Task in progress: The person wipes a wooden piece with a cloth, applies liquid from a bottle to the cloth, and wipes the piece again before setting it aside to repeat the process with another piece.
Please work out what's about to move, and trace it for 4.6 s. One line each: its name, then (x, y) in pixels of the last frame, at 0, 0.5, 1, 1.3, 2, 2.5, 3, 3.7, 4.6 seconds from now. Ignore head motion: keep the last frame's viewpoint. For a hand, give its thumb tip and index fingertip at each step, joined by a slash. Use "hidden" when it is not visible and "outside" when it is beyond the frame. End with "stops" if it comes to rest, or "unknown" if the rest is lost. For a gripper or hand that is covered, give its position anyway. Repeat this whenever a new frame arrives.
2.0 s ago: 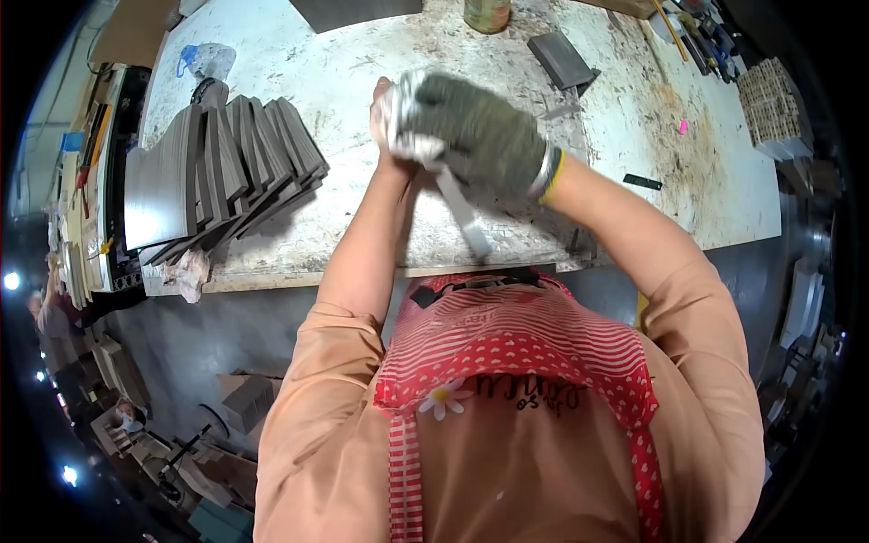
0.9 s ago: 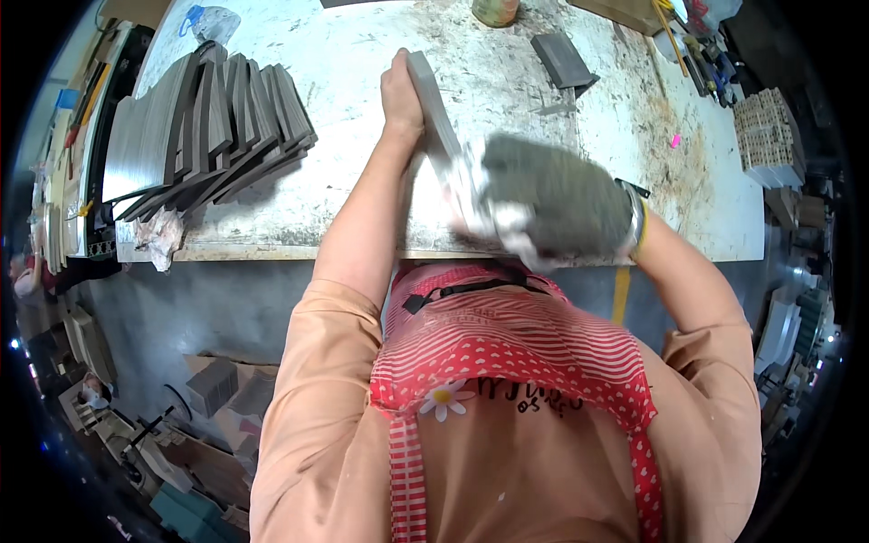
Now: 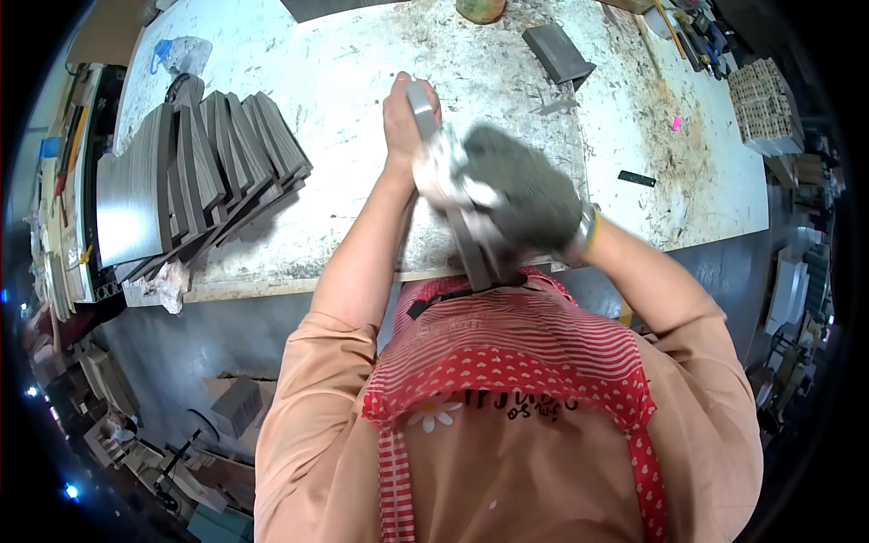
gray curved wooden panel: (458, 217) (455, 187) (459, 186) (477, 205) (470, 179) (448, 193) (439, 159) (417, 197) (420, 216)
stained white cloth: (448, 174) (529, 239) (535, 230) (445, 127) (520, 210) (548, 264) (580, 176) (441, 142) (440, 150)
left hand: (402, 78)/(425, 95) (402, 75)/(430, 103) (402, 71)/(426, 103) (416, 75)/(439, 83) (411, 69)/(443, 98) (421, 114)/(438, 111) (398, 208)/(388, 172) (403, 214)/(397, 181) (418, 223)/(414, 191)
right hand: (473, 206)/(452, 175) (518, 211)/(500, 187) (549, 239)/(518, 201) (476, 155)/(453, 128) (528, 211)/(509, 169) (551, 240)/(556, 220) (587, 162)/(604, 116) (465, 173)/(423, 136) (463, 186)/(437, 146)

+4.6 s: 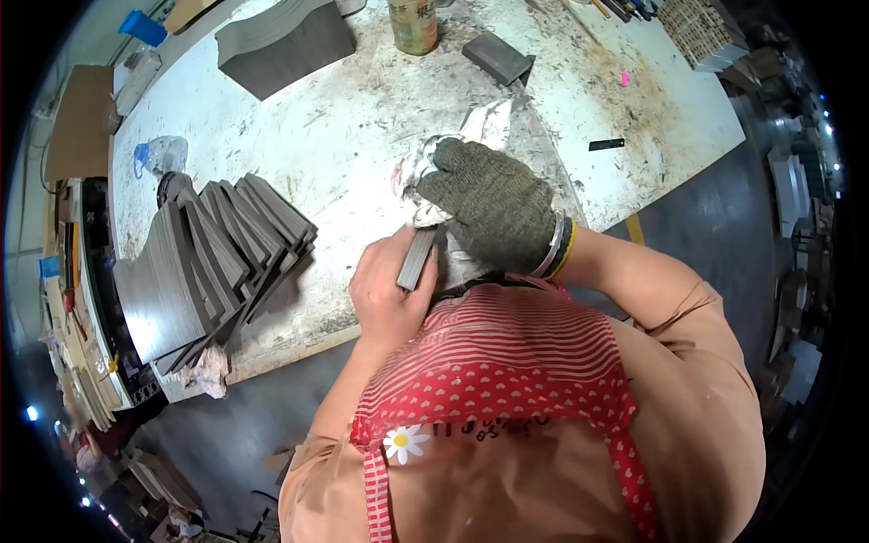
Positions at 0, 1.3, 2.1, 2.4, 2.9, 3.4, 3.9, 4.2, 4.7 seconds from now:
gray curved wooden panel: (425, 242) (406, 253) (478, 201) (482, 205) (490, 204) stops
stained white cloth: (424, 179) (416, 191) (526, 83) (475, 108) (454, 105) (462, 113) stops
plastic bottle with orange cap: (414, 23) (414, 23) (414, 23) (414, 23) (414, 23) (415, 10) (339, 94) (345, 78) (403, 5)
left hand: (425, 249)/(413, 222) (416, 250)/(405, 224) (439, 242)/(434, 215) (439, 263)/(434, 222) (382, 19)/(339, 9) (437, 12)/outside (365, 95)/(397, 59) (371, 84)/(416, 58) (406, 8)/outside
right hand: (454, 204)/(420, 177) (448, 220)/(415, 189) (531, 65)/(544, 53) (499, 74)/(480, 68) (497, 78)/(470, 66) (500, 89)/(465, 83) (487, 108)/(456, 87) (499, 110)/(467, 83) (490, 116)/(475, 98)

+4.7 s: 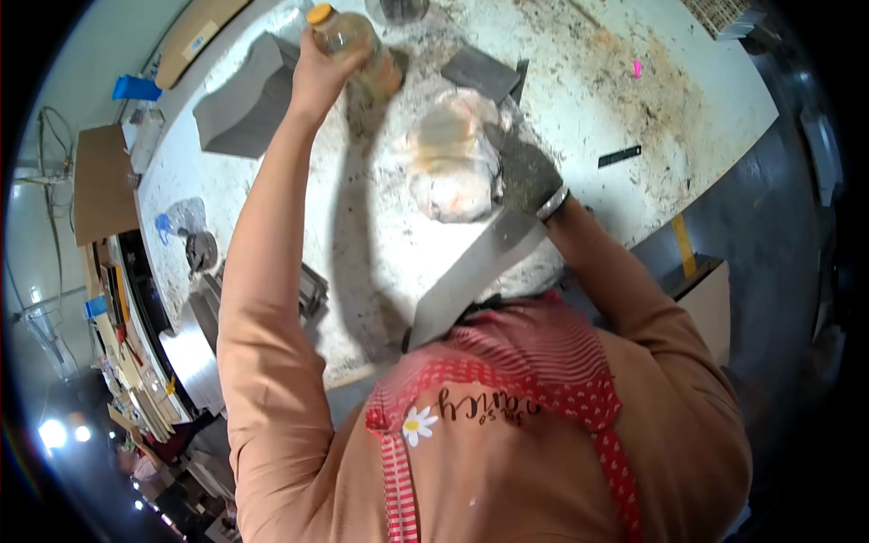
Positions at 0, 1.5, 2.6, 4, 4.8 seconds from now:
gray curved wooden panel: (472, 274) (474, 247) (459, 251) (189, 444) (205, 362)
stained white cloth: (451, 155) (555, 194) (499, 157) (547, 120) (509, 182)
left hand: (362, 52)/(327, 25) (448, 300)/(447, 266) (435, 305)/(423, 272) (123, 436)/(129, 411) (158, 334)/(151, 332)
right hand: (476, 153)/(462, 129) (551, 178)/(536, 153) (524, 181)/(488, 154) (545, 79)/(526, 56) (501, 160)/(493, 132)

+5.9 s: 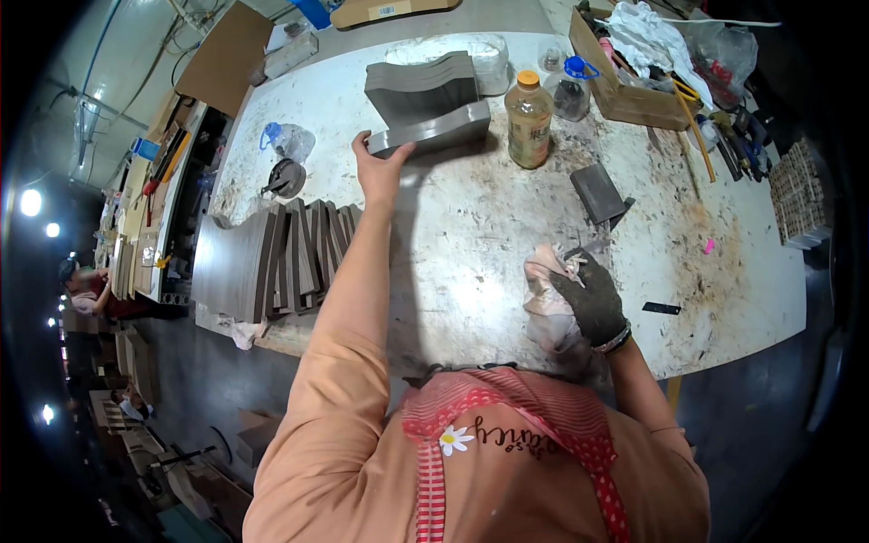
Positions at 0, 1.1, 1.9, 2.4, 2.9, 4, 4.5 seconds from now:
stained white cloth: (550, 293) (485, 297) (471, 294) (596, 270) (600, 271) (627, 255) (619, 283)
pair of gray curved wooden panels: (429, 134) (475, 310) (481, 305) (524, 296) (526, 298) (544, 303) (529, 292)
left hand: (410, 140)/(375, 133) (479, 320)/(470, 297) (486, 320)/(482, 288) (498, 327)/(493, 295) (500, 325)/(495, 292) (506, 328)/(507, 295) (488, 308)/(489, 274)
right hand: (561, 278)/(561, 260) (498, 305)/(491, 268) (476, 314)/(470, 281) (587, 259)/(589, 224) (594, 295)/(597, 268) (612, 261)/(609, 227) (620, 257)/(630, 235)

